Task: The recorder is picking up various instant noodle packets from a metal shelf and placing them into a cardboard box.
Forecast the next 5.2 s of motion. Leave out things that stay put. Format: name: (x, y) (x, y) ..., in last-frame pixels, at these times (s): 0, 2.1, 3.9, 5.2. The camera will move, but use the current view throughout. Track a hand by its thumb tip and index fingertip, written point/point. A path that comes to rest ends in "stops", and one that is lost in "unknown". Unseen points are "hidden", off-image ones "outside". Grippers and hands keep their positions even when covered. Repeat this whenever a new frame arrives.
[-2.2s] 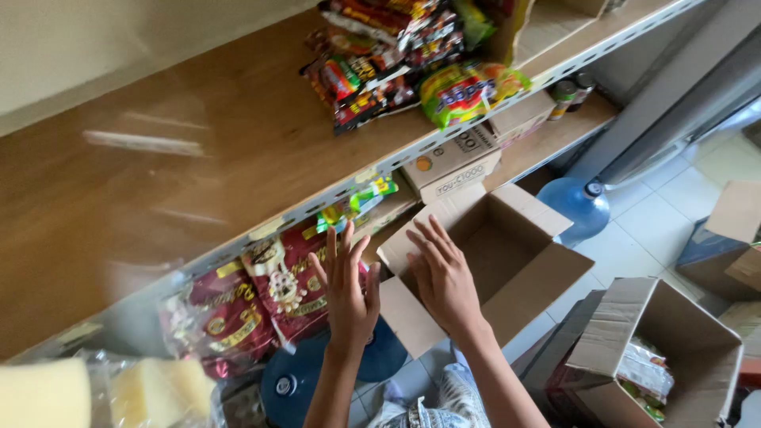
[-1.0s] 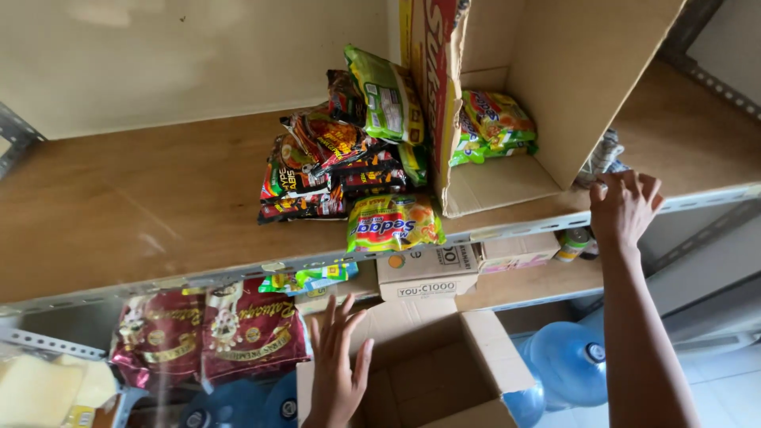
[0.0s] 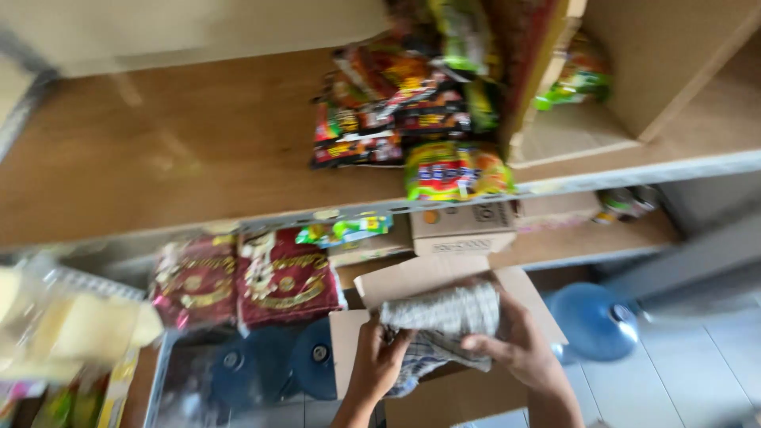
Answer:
grey checkered cloth: (440, 327) hidden (452, 268) (427, 314)
green Sedaap noodle packet: (458, 172) (432, 192) (375, 288) (399, 289)
left hand: (416, 325)/(416, 318) (433, 220)/(414, 202) (346, 311)/(342, 282) (385, 323)/(398, 297)

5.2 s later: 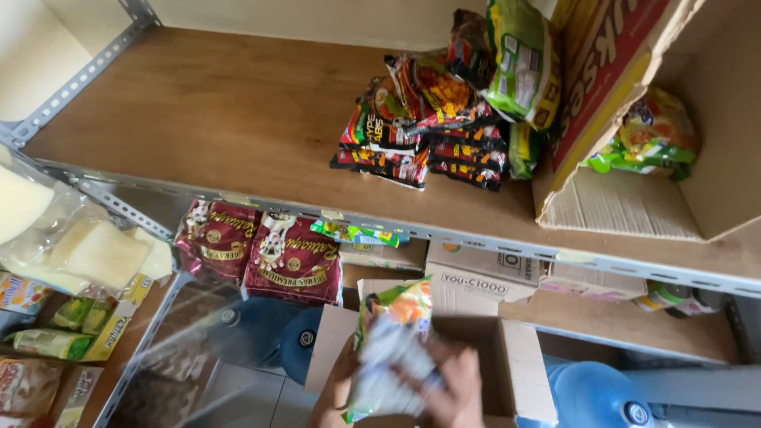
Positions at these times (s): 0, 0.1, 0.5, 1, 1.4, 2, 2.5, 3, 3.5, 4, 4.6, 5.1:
grey checkered cloth: (392, 369) (442, 317) (385, 373) (408, 367) (401, 373) (444, 319) (431, 326) (426, 338) (453, 357) (427, 331) (446, 318) (452, 326)
green Sedaap noodle packet: (392, 319) (390, 362) (363, 310) (338, 328) (401, 313) (413, 383) (393, 370) (376, 351) (403, 326) (397, 369) (400, 361) (401, 351)
left hand: (365, 351)/(389, 327) (363, 353)/(389, 330) (326, 327)/(359, 304) (295, 333)/(334, 294) (356, 333)/(386, 311) (407, 352)/(423, 325) (374, 347)/(398, 327) (340, 347)/(371, 327) (367, 341)/(357, 297) (384, 352)/(390, 318) (379, 364)/(395, 330) (372, 363)/(390, 332)
right hand: (406, 376)/(407, 355) (447, 345)/(445, 316) (398, 391)/(386, 371) (423, 374)/(423, 349) (430, 390)/(430, 349) (429, 354)/(440, 321) (418, 366)/(427, 331) (414, 384)/(421, 348) (415, 375)/(435, 333) (420, 375)/(416, 341) (443, 359)/(443, 319) (451, 350)/(453, 324)

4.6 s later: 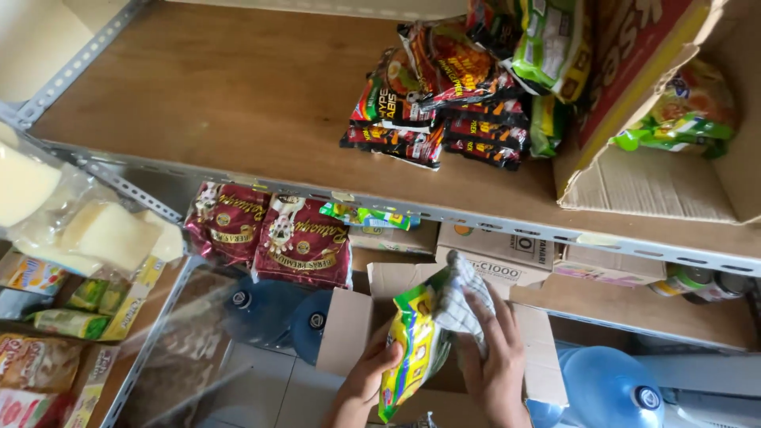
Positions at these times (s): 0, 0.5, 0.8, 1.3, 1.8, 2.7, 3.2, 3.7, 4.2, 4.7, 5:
grey checkered cloth: (464, 303) (468, 312) (409, 369) (462, 380) (419, 357) (387, 359) (392, 367) (482, 374) (560, 414) (611, 376) (580, 390)
green Sedaap noodle packet: (414, 345) (414, 334) (394, 305) (424, 324) (418, 301) (376, 297) (406, 299) (458, 304) (540, 348) (527, 340) (523, 337)
left hand: (393, 347)/(409, 313) (386, 345)/(404, 315) (394, 334)/(410, 314) (385, 322)/(377, 289) (401, 355)/(415, 332) (340, 315)/(377, 299) (366, 328)/(391, 310) (432, 340)/(461, 325) (507, 339)/(490, 308) (504, 402)/(518, 368) (480, 346)/(516, 332)
right hand: (460, 344)/(462, 304) (466, 335)/(469, 309) (431, 372)/(433, 349) (447, 365)/(449, 336) (437, 380)/(425, 351) (386, 393)/(390, 351) (413, 393)/(401, 361) (495, 393)/(488, 361) (575, 379)/(553, 352) (603, 414)/(628, 373) (580, 420)/(591, 377)

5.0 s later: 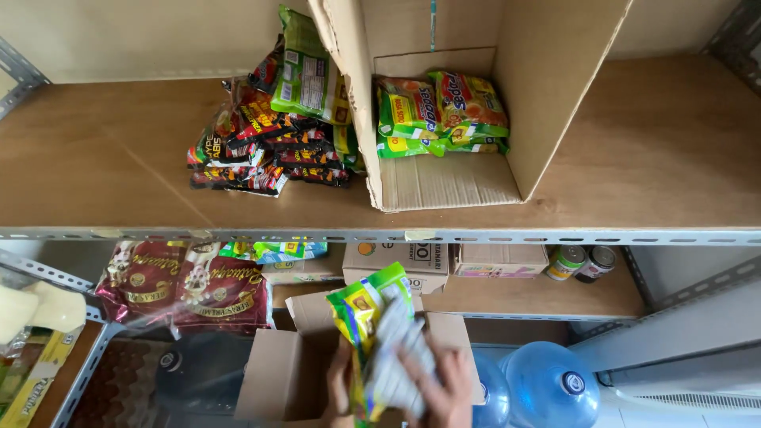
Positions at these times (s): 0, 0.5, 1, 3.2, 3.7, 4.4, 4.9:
grey checkered cloth: (398, 360) (437, 369) (421, 366) hidden hidden (419, 329) (448, 299)
green Sedaap noodle packet: (371, 327) (384, 336) (407, 294) (478, 92) stops
green Sedaap noodle packet: (310, 74) (310, 74) (310, 74) (310, 74) (314, 64) (381, 306) (395, 336)
left hand: (342, 344)/(379, 326) (342, 343)/(364, 319) (402, 343)/(395, 308) (298, 65)/(279, 32) (296, 41)/(278, 25) (359, 299)/(363, 273) (366, 340)/(400, 315)
right hand: (405, 388)/(400, 346) (440, 369)/(439, 341) (406, 397)/(428, 351) unknown

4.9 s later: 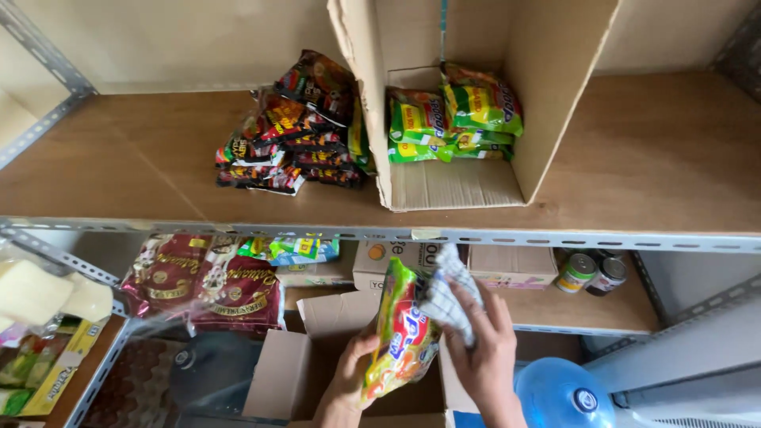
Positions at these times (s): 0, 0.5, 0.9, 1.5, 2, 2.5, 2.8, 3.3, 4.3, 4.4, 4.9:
grey checkered cloth: (451, 295) (435, 312) (444, 321) (452, 303) (449, 303) (423, 354) (460, 308) (450, 280) (443, 346) (471, 329) (476, 322)
green Sedaap noodle packet: (400, 333) (384, 324) (395, 342) (405, 363) (397, 334) (361, 318) (406, 353) (408, 354) (364, 332) (381, 339) (415, 353)
left hand: (371, 333)/(405, 313) (343, 319)/(389, 299) (359, 348)/(390, 321) (387, 372)/(406, 304) (361, 338)/(397, 329) (328, 332)/(373, 289) (382, 351)/(400, 321) (382, 356)/(394, 318) (322, 340)/(371, 298) (332, 346)/(374, 312) (385, 341)/(390, 313)
right hand: (441, 330)/(451, 287) (436, 355)/(435, 311) (441, 353)/(449, 312) (441, 340)/(458, 299) (437, 344)/(447, 303) (425, 373)/(425, 347) (442, 350)/(460, 311) (434, 317)/(452, 280) (437, 369)/(451, 339) (464, 340)/(476, 318) (456, 343)/(459, 296)

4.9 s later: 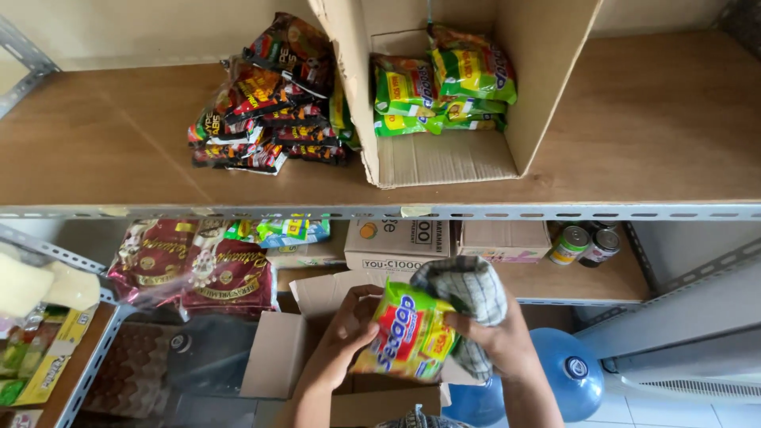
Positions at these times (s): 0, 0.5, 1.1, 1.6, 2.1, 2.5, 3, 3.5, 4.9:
grey checkered cloth: (468, 300) (431, 386) (434, 368) (457, 303) (455, 306) (410, 367) (401, 364) (416, 344) (435, 341)
green Sedaap noodle packet: (408, 333) (402, 301) (390, 305) (395, 322) (401, 337) (407, 318) (401, 312) (392, 315) (403, 326)
left hand: (376, 323)/(381, 294) (363, 296)/(415, 294) (347, 302)/(398, 282) (358, 318)/(402, 310) (390, 395)/(429, 378) (396, 337)/(430, 313) (362, 315)/(402, 316) (352, 309)/(386, 304) (393, 307)/(390, 272)
right hand: (448, 322)/(451, 274) (429, 401)/(445, 346) (449, 393)/(439, 359) (460, 331)/(466, 296) (451, 331)/(454, 298) (418, 377)/(411, 354) (417, 376)/(397, 358) (430, 368)/(411, 339) (426, 363)/(436, 323)

